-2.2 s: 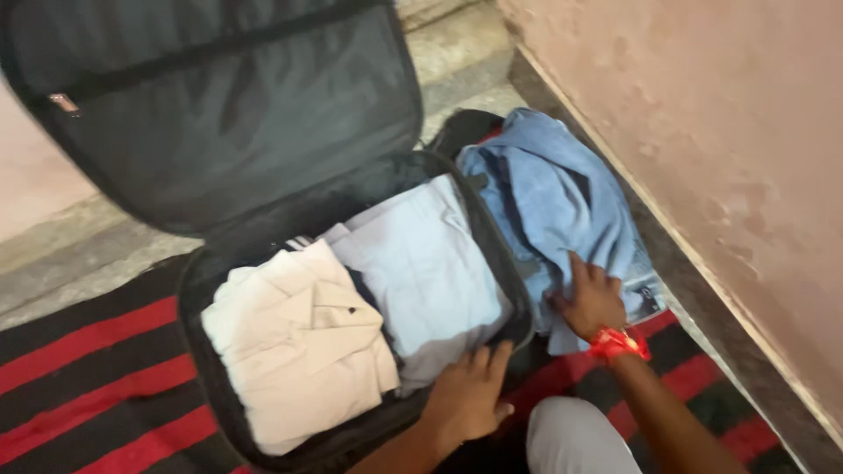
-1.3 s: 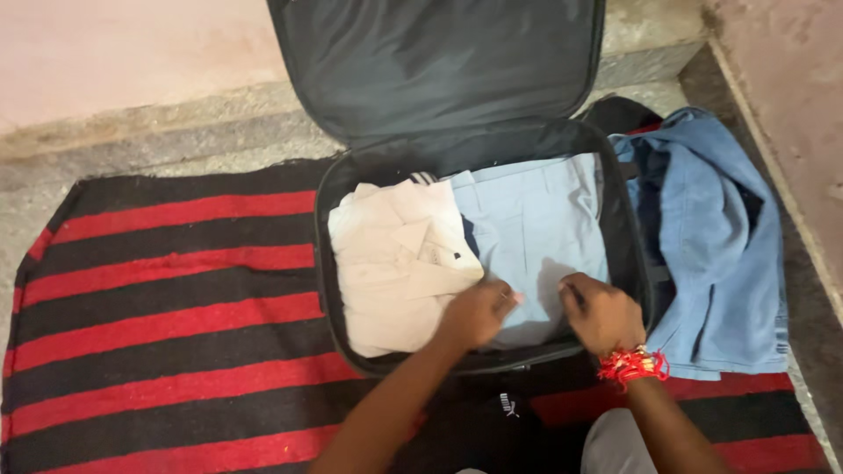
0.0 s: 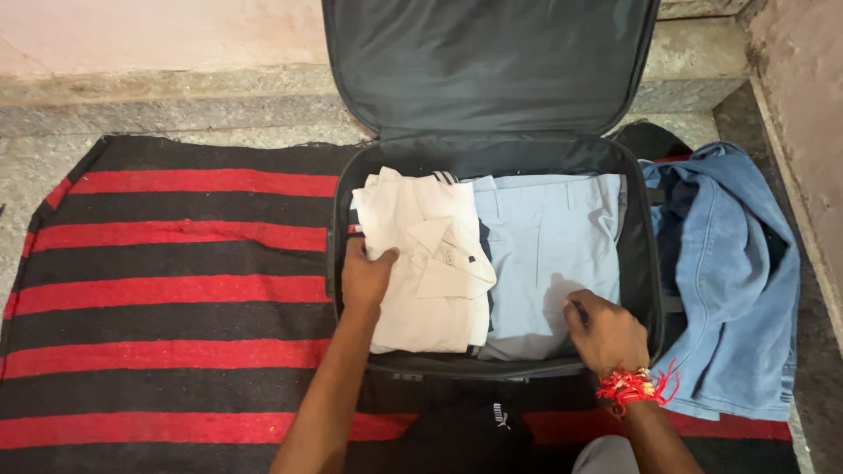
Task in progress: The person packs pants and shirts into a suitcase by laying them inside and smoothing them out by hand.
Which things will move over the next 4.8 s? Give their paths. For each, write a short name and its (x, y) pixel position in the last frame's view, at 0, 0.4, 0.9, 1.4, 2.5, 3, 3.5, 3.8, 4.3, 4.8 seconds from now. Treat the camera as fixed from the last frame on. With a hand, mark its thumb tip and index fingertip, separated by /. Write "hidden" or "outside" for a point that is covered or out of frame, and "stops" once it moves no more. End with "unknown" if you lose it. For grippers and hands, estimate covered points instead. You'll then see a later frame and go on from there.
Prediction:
white long-sleeved collared shirt: (424, 263) (443, 258) (503, 188) (486, 245) (493, 254) (493, 314) (496, 310) (492, 299) (490, 243) (489, 211)
left hand: (395, 252)/(375, 249) (436, 227)/(436, 211) (493, 253)/(483, 238) (490, 292)/(489, 286) (455, 286)/(446, 271) (456, 464)/(462, 436) (404, 305)/(437, 273) (409, 287)/(423, 278) (404, 81)/(405, 78) (423, 70)/(413, 42)
right hand: (569, 307)/(571, 298) (572, 297)/(575, 300) (581, 297)/(579, 309) (567, 308)/(571, 302) (571, 279)/(583, 262) (594, 456)/(565, 423) (563, 303)/(532, 262) (557, 271)/(546, 257) (568, 86)/(568, 82) (549, 75)/(561, 39)

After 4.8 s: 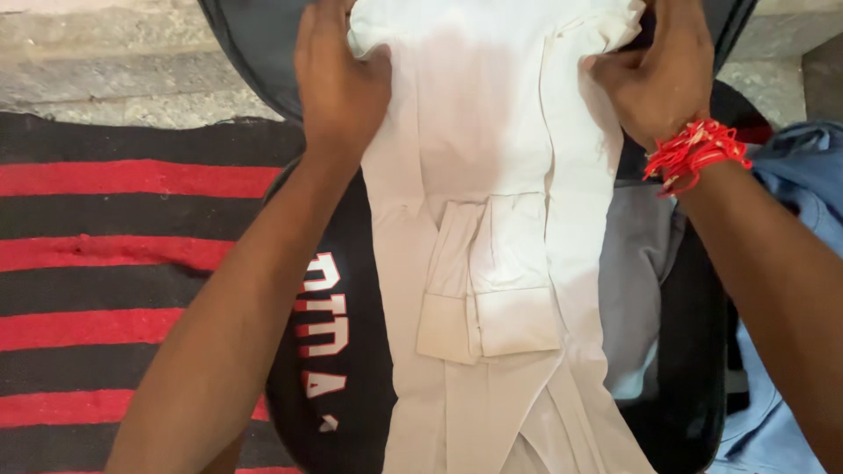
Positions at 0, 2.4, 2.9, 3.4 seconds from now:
white long-sleeved collared shirt: (490, 270) (519, 323) (506, 314) (525, 322)
right hand: (597, 57)/outside outside outside outside

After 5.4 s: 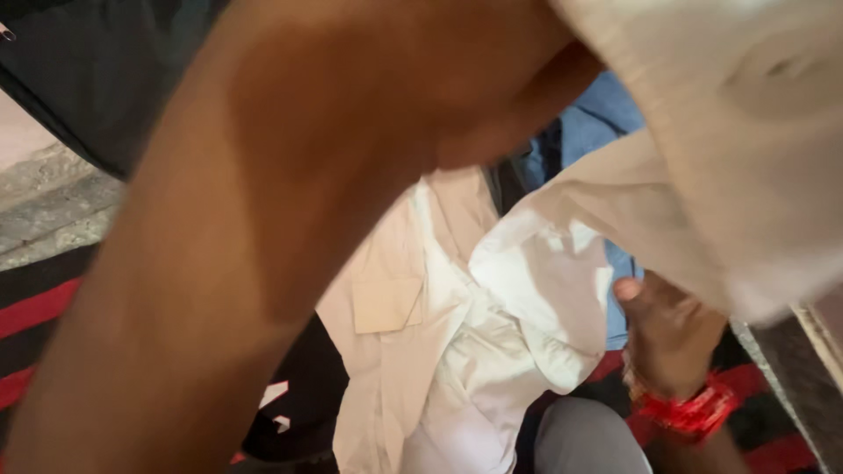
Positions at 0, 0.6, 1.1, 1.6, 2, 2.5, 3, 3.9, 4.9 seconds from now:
white long-sleeved collared shirt: (428, 276) (406, 252) (386, 250) (362, 265) (299, 313) (297, 329) (264, 380) (299, 313) (271, 303)
right hand: (610, 276)/(695, 228) (672, 94)/(667, 105) (444, 275)/(450, 241) (370, 214)/(381, 186) (304, 223)/(310, 175) (299, 189)/(299, 149) (4, 305)/(4, 259) (236, 193)/(225, 184) (84, 224)/(81, 203)

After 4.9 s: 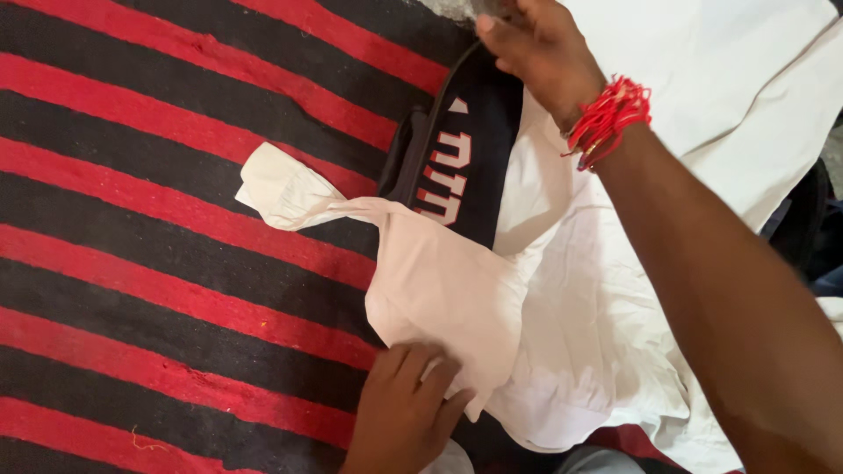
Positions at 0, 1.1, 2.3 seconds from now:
white long-sleeved collared shirt: (613, 237) (617, 257) (670, 200)
left hand: (467, 392)/(456, 366) (445, 411)/(456, 396) (495, 229)/(505, 232)
right hand: (495, 28)/(493, 6) (648, 418)/(664, 392) (827, 343)/(820, 324)

